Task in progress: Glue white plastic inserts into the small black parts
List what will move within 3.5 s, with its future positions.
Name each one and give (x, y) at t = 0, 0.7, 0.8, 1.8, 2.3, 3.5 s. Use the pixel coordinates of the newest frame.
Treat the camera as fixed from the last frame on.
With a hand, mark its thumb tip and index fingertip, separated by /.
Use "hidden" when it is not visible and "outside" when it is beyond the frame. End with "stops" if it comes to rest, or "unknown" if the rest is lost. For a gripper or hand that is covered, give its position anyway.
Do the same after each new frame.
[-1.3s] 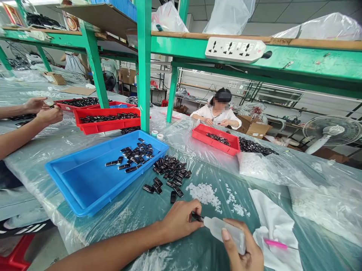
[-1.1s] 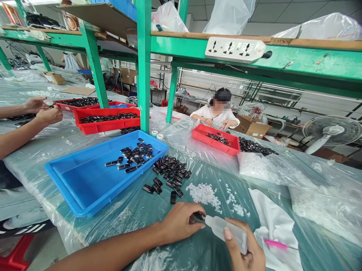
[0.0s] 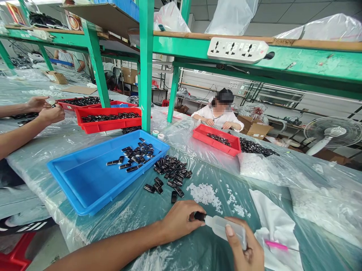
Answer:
translucent glue bottle: (227, 230) (228, 230) (228, 231) (228, 232) hidden (232, 221)

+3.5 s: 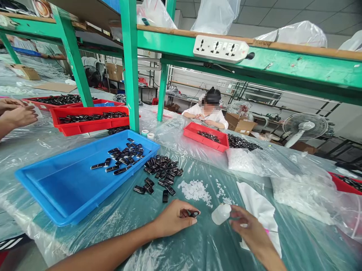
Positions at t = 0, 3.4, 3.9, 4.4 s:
left hand: (199, 223)/(202, 216) (195, 222)/(208, 220) stops

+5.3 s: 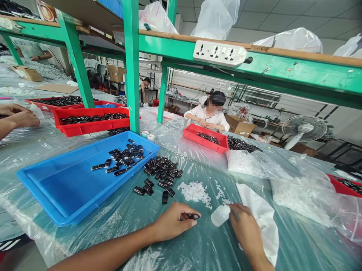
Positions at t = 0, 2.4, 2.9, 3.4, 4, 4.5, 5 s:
small black plastic part: (192, 216) (193, 213) (190, 214) (188, 208) (186, 203) (189, 206) (190, 208)
left hand: (199, 223)/(203, 217) (198, 219)/(193, 228) (197, 219)/(186, 227) (197, 211)/(191, 222) (195, 205)/(196, 210) (196, 210)/(198, 214) (198, 213)/(200, 216)

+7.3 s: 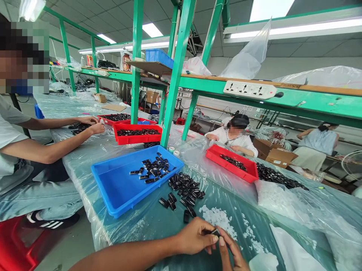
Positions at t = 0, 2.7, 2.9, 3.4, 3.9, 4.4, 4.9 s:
small black plastic part: (213, 233) (230, 253) (228, 252) hidden hidden hidden hidden
right hand: (221, 237)/(217, 227) (220, 238)/(220, 225) (215, 242)/(215, 229) outside/(220, 268) outside outside outside

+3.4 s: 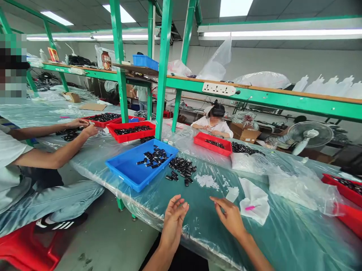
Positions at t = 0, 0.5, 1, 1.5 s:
left hand: (184, 204)/(180, 197) (198, 238)/(195, 225) (207, 236)/(210, 226) (208, 242)/(210, 237)
right hand: (215, 205)/(211, 200) (222, 261)/(218, 253) (225, 241)/(230, 236) (225, 242)/(229, 236)

